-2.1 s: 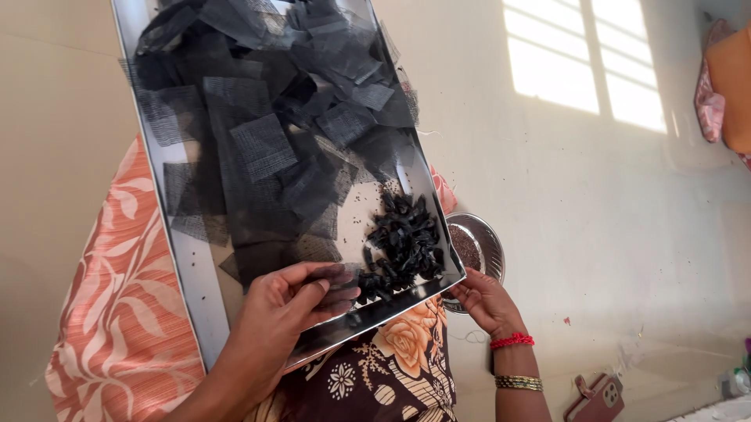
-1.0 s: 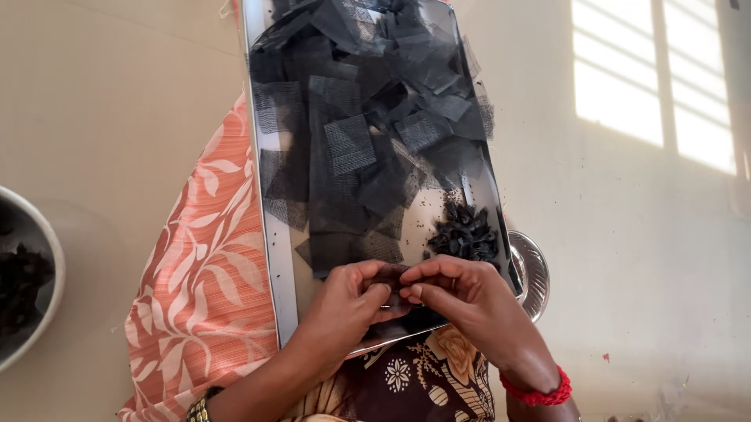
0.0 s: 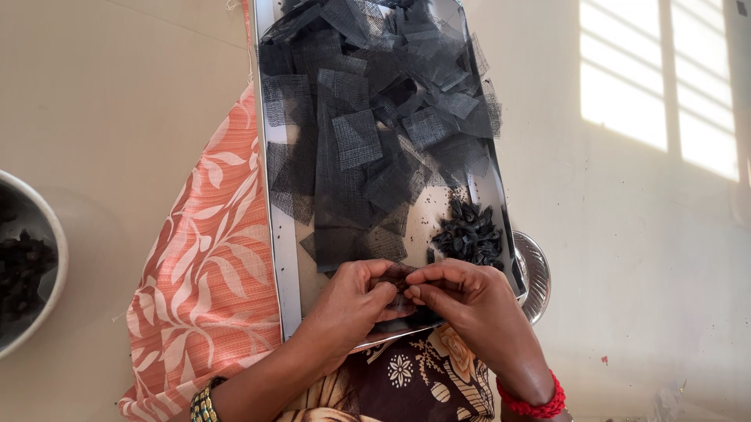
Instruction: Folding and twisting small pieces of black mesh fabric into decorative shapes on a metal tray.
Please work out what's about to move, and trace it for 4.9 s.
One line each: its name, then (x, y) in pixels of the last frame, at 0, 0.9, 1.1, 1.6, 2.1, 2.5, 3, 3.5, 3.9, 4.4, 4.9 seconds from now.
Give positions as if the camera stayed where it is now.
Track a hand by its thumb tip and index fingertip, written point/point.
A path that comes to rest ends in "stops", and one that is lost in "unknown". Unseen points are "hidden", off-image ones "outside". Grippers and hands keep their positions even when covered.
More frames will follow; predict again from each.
black mesh square: (399, 285) (399, 284) (400, 284) (399, 284) (400, 284) (402, 281) (399, 275) (398, 277) (404, 280) (413, 277) (420, 274)
left hand: (397, 285)/(419, 287) (399, 283)/(420, 289) (399, 282)/(421, 287) (400, 280)/(421, 286) (397, 283)/(420, 286) (392, 279)/(414, 279) (388, 272)/(409, 269) (391, 272)/(408, 271) (393, 277)/(409, 272) (396, 275)/(411, 275) (414, 279)/(419, 277)
right hand: (419, 290)/(409, 283) (428, 293)/(415, 278) (429, 291)/(415, 278) (428, 293)/(416, 274) (432, 288)/(420, 274) (553, 271)/(548, 258) (441, 322)/(438, 277) (422, 291)/(412, 276) (425, 291)/(414, 275) (433, 276)/(429, 269) (434, 281)/(432, 257)

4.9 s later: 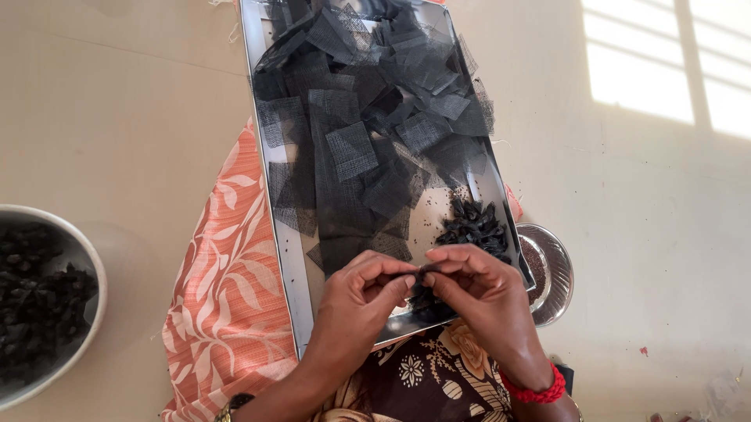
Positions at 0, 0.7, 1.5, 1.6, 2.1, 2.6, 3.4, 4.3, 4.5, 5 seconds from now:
black mesh square: (419, 274) (414, 277) (425, 287) (425, 288) (424, 284) (422, 286) (435, 287) (434, 285) (430, 284) (435, 288)
left hand: (411, 280)/(417, 278) (411, 286)/(403, 263) (414, 286)/(416, 278) (411, 286)/(412, 282) (419, 288)/(420, 282) (415, 288)/(418, 281) (430, 301)/(437, 291) (417, 287)/(429, 274) (420, 288)/(429, 283) (430, 312)/(438, 304)
right hand: (434, 280)/(430, 257) (422, 292)/(411, 260) (431, 288)/(418, 275) (431, 289)/(418, 277) (433, 285)/(427, 280) (427, 304)/(420, 281) (446, 290)/(438, 284) (453, 281)/(444, 273) (443, 287)/(438, 277) (443, 286)/(437, 273)

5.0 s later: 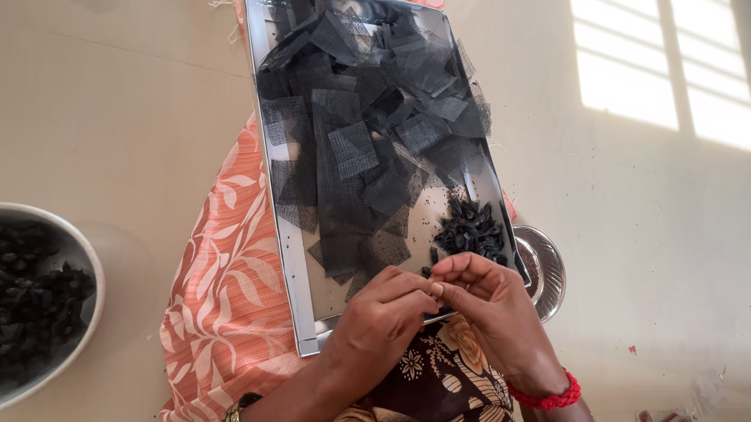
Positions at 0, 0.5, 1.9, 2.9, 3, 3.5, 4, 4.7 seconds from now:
black mesh square: hidden hidden (385, 200) (397, 283) (397, 283) (399, 274) (401, 280) (400, 291)
left hand: (427, 311)/(435, 302) (417, 295)/(423, 291) (388, 262)/(399, 254) (387, 270)/(394, 273) (388, 271)/(395, 273) (391, 272)/(405, 254) (390, 275)/(407, 271) (398, 285)/(416, 278)
right hand: (440, 286)/(434, 273) (438, 287)/(442, 256) (405, 213)/(396, 199) (521, 275)/(528, 260) (516, 273)/(526, 256) (506, 274)/(505, 263) (561, 262)/(555, 253) (425, 286)/(407, 281)

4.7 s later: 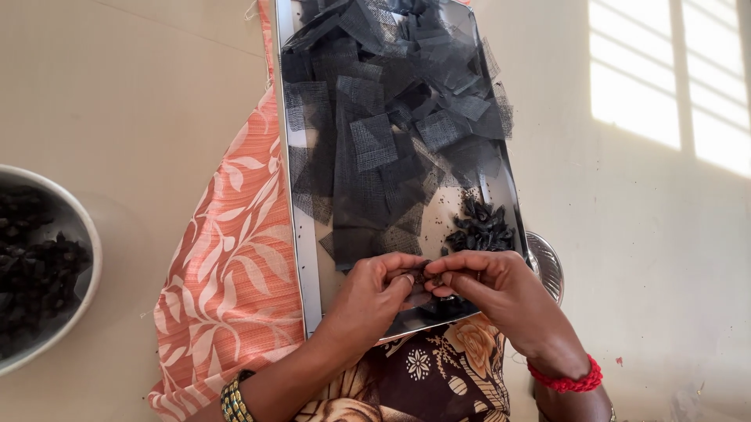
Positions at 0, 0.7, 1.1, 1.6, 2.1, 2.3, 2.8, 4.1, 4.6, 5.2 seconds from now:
black mesh square: (417, 281) (421, 281) (422, 278) (424, 278) (425, 276) (423, 275) (419, 266) (426, 268) (427, 269) (439, 271)
left hand: (415, 275)/(433, 270) (416, 278)/(437, 272) (417, 277)/(438, 271) (418, 276)/(437, 270) (411, 273)/(433, 268) (411, 269)/(432, 267) (408, 261)/(425, 256) (410, 266)/(425, 268) (411, 266)/(418, 261) (430, 272)/(436, 265)
right hand: (446, 277)/(426, 271) (449, 284)/(436, 273) (458, 283)/(445, 268) (455, 287)/(444, 272) (559, 262)/(550, 249) (576, 267)/(573, 259) (478, 302)/(477, 264) (444, 275)/(439, 265) (449, 272)/(440, 259) (454, 272)/(449, 262)

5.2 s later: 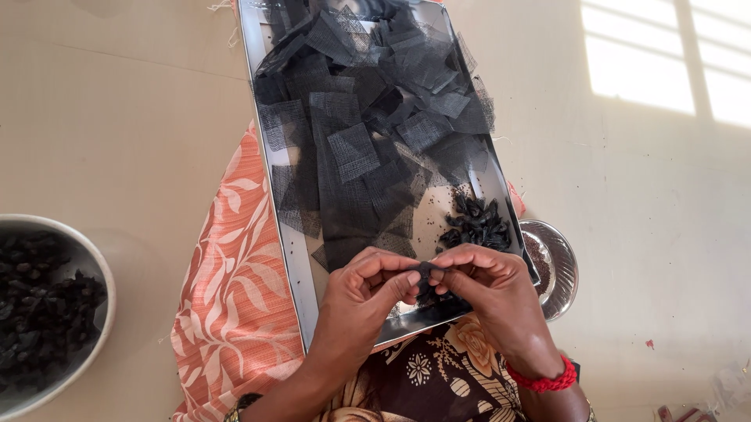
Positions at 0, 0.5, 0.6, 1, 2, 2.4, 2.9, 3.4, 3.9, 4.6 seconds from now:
black mesh square: (425, 275) (429, 279) (429, 280) (434, 276) (427, 283) (431, 284) (429, 287) (442, 286) (441, 291) (435, 292)
left hand: (414, 278)/(420, 270) (420, 286)/(421, 279) (419, 286)/(419, 278) (418, 280)/(419, 269) (425, 287)/(426, 283) (426, 289)/(430, 275) (424, 293)/(430, 281) (426, 294)/(436, 283) (432, 300)/(438, 292) (428, 296)/(433, 293)
right hand: (442, 275)/(436, 265) (431, 286)/(420, 269) (430, 288)/(419, 273) (439, 280)/(433, 267) (437, 289)/(427, 273) (442, 279)/(435, 271) (442, 298)/(434, 282) (449, 290)/(442, 288) (449, 294)/(439, 283) (446, 296)/(443, 284)

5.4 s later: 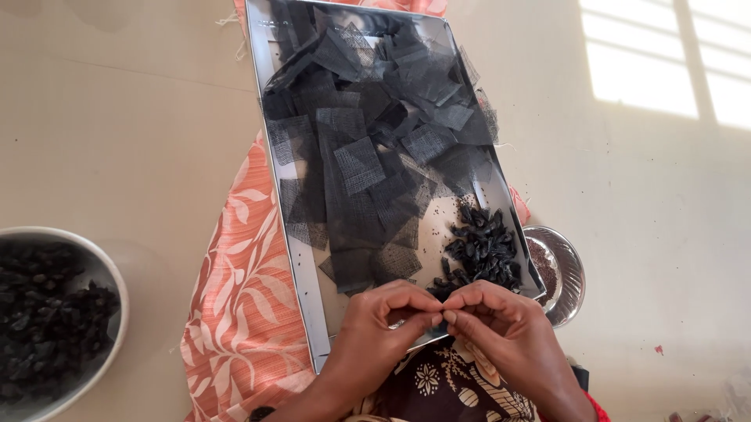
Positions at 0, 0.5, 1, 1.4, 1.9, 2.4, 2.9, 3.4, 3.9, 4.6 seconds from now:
black mesh square: (444, 312) (483, 276) hidden hidden hidden hidden hidden hidden hidden hidden
black mesh square: (397, 264) (397, 264) (397, 264) (392, 272) (396, 271) (415, 281) (401, 286) (404, 284) (401, 285) (413, 293)
left hand: (436, 318)/(438, 314) (393, 272)/(399, 255) (370, 264)/(375, 248) (367, 264)/(372, 248) (372, 264)/(379, 250) (412, 283)/(411, 268) (394, 276)/(402, 273) (396, 279)/(412, 271) (390, 283)/(408, 271) (404, 287)/(421, 282)
right hand: (456, 314)/(449, 307) (486, 279)/(486, 267) (415, 279)/(404, 257) (402, 297)/(405, 275) (404, 300)/(408, 289) (436, 285)/(441, 277) (558, 242)/(554, 232) (502, 281)/(502, 280) (509, 288)/(502, 282) (474, 285)/(459, 277)

